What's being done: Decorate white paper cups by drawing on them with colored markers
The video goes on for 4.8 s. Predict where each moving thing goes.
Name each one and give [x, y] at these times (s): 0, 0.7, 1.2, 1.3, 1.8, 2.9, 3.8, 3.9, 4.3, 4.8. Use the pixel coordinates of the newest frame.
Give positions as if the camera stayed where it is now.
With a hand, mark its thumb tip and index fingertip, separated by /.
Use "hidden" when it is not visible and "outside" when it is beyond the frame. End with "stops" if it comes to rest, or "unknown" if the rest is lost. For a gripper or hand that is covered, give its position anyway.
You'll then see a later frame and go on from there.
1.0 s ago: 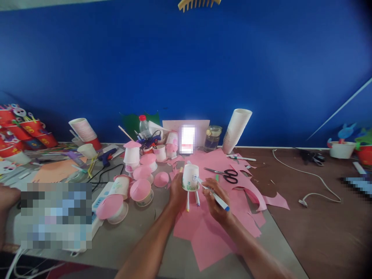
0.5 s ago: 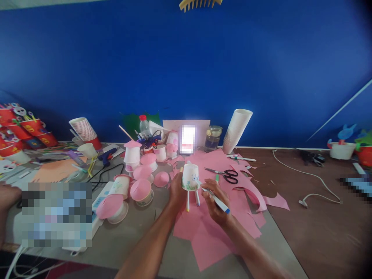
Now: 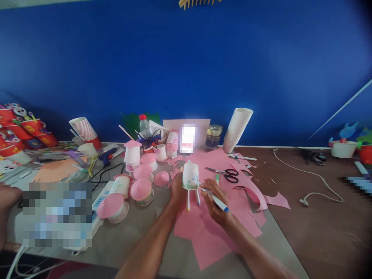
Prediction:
white marker with blue end: [216, 199] [216, 197] [216, 197] [217, 198] [216, 198] [218, 196] [217, 195] [217, 195] [217, 195] [216, 186]
right hand: [205, 192]/[199, 189] [207, 190]/[201, 186] [207, 190]/[202, 186] [206, 190]/[201, 187] [206, 191]/[200, 186] [207, 189]/[203, 185] [208, 189]/[203, 184] [208, 189]/[203, 184] [208, 188]/[204, 184] [211, 186]/[209, 176]

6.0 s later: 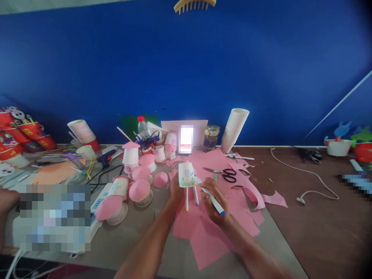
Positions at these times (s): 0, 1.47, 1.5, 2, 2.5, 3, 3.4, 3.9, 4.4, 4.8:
white marker with blue end: [213, 201] [210, 185] [210, 185] [213, 202] stops
right hand: [204, 193]/[199, 188] [200, 186]/[202, 176] [200, 186]/[201, 175] [204, 197]/[198, 184] [201, 195]/[194, 189] stops

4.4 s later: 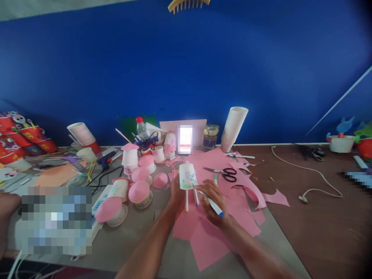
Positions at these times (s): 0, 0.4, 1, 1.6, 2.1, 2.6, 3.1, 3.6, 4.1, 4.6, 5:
white marker with blue end: [213, 205] [213, 204] [209, 193] [210, 189] [206, 188] [206, 189] [208, 201] [206, 202] [209, 196] [208, 199] [209, 201]
left hand: [189, 180]/[189, 181] [189, 180]/[189, 180] [188, 180]/[190, 179] [188, 179]/[188, 179] [188, 179]/[187, 175] stops
right hand: [201, 194]/[193, 190] [202, 193]/[195, 188] [204, 189]/[200, 177] [203, 188]/[202, 178] [200, 188]/[199, 176] [200, 188]/[199, 176] [200, 195]/[194, 185] [198, 195]/[191, 186] [202, 192]/[196, 182] [200, 193]/[194, 184] [200, 194]/[194, 186]

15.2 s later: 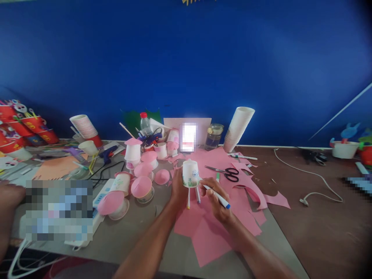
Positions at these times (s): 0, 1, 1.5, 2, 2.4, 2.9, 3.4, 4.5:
white marker with blue end: [217, 195] [218, 194] [212, 182] [212, 182] [211, 182] [212, 181] [214, 181] [216, 181]
left hand: [190, 175]/[191, 174] [189, 176]/[190, 173] [193, 178]/[191, 171] [195, 177]/[192, 173] [192, 178]/[189, 172] [199, 183]/[193, 169] [199, 185]/[195, 172] [193, 178]/[191, 176]
right hand: [209, 191]/[200, 184] [210, 188]/[203, 181] [203, 182]/[206, 170] [201, 184]/[206, 171] [200, 185]/[205, 171] [200, 182]/[205, 170] [205, 180]/[204, 168] [205, 182]/[210, 170]

